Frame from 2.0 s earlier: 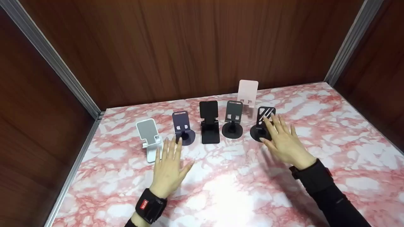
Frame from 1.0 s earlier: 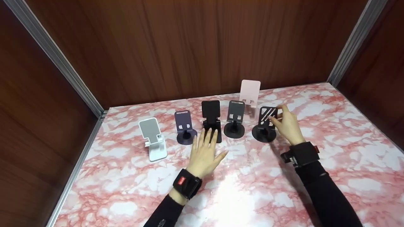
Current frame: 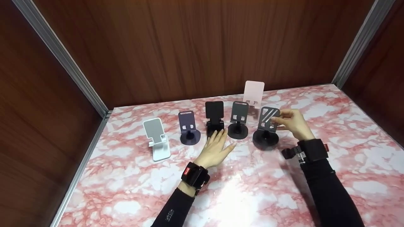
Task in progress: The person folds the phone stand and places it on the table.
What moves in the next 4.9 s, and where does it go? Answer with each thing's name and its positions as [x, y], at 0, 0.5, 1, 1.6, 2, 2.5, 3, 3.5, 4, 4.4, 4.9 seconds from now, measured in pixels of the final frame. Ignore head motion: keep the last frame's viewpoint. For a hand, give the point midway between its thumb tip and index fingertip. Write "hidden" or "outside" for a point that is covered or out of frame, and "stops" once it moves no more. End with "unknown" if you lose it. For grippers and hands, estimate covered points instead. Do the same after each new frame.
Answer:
black phone stand with diagonal slots: [267, 126] [260, 125] [248, 126] [237, 128] [235, 126] [233, 126] [231, 126] [231, 126] stops
left hand: [234, 133] [235, 131] [236, 131] [232, 135] [230, 132] [228, 130] [226, 129] [225, 128] stops
right hand: [273, 118] [268, 116] [256, 118] [248, 120] [249, 119] [248, 120] [245, 123] [243, 125] [241, 126] stops

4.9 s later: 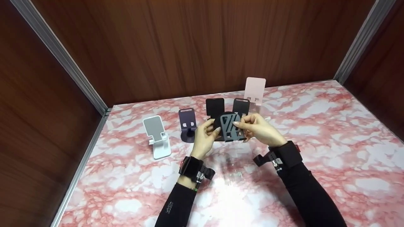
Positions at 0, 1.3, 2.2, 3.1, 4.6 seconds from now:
right hand: [241, 126] [240, 127] [239, 117] [240, 119] [238, 122]

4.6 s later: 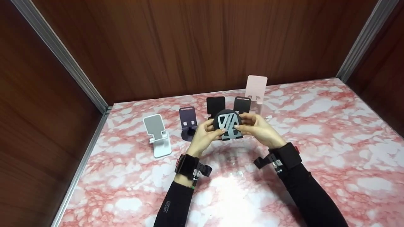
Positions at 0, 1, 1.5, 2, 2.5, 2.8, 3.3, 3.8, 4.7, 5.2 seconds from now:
black phone stand with diagonal slots: [228, 124] [228, 126] [228, 127] [228, 125] [229, 126] [235, 128] [252, 130] [276, 129] [290, 127] [290, 127]
left hand: [227, 124] [227, 125] [227, 126] [227, 124] [228, 124] [222, 116] [203, 122] [186, 135] [178, 139] [178, 139]
right hand: [239, 121] [237, 125] [236, 126] [236, 121] [239, 121] [243, 121] [261, 123] [282, 124] [302, 119] [302, 120]

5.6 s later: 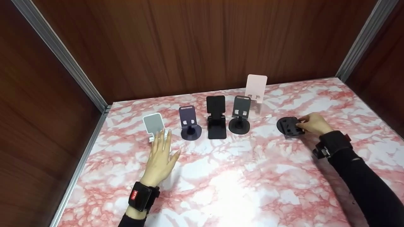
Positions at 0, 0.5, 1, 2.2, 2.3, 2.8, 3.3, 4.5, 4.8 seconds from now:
dark gray round-base phone stand: [241, 115] [241, 115] [241, 115] [241, 115] [241, 115] [237, 119] [238, 121] [230, 125] [228, 126]
right hand: [302, 120] [295, 117] [282, 113] [250, 108] [251, 110] [248, 111] [249, 111] [239, 120] [239, 120]

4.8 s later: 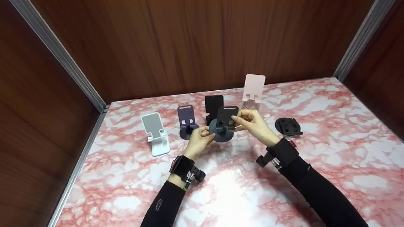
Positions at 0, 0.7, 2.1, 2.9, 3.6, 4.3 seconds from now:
left hand: [219, 132] [219, 133] [215, 125] [211, 122] stops
right hand: [237, 120] [238, 119] [237, 120] [234, 123] [233, 129] [234, 129]

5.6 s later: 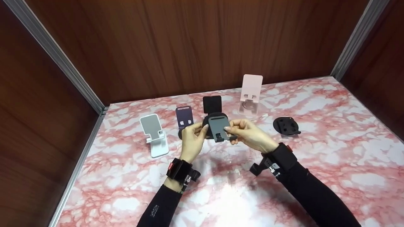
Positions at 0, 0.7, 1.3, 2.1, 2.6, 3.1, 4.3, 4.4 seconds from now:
dark gray round-base phone stand: [217, 127] [217, 128] [216, 126] [218, 129] [218, 130] [218, 131] [219, 134] [219, 135]
left hand: [212, 123] [214, 123] [217, 124] [218, 127] [218, 127] [219, 129] stops

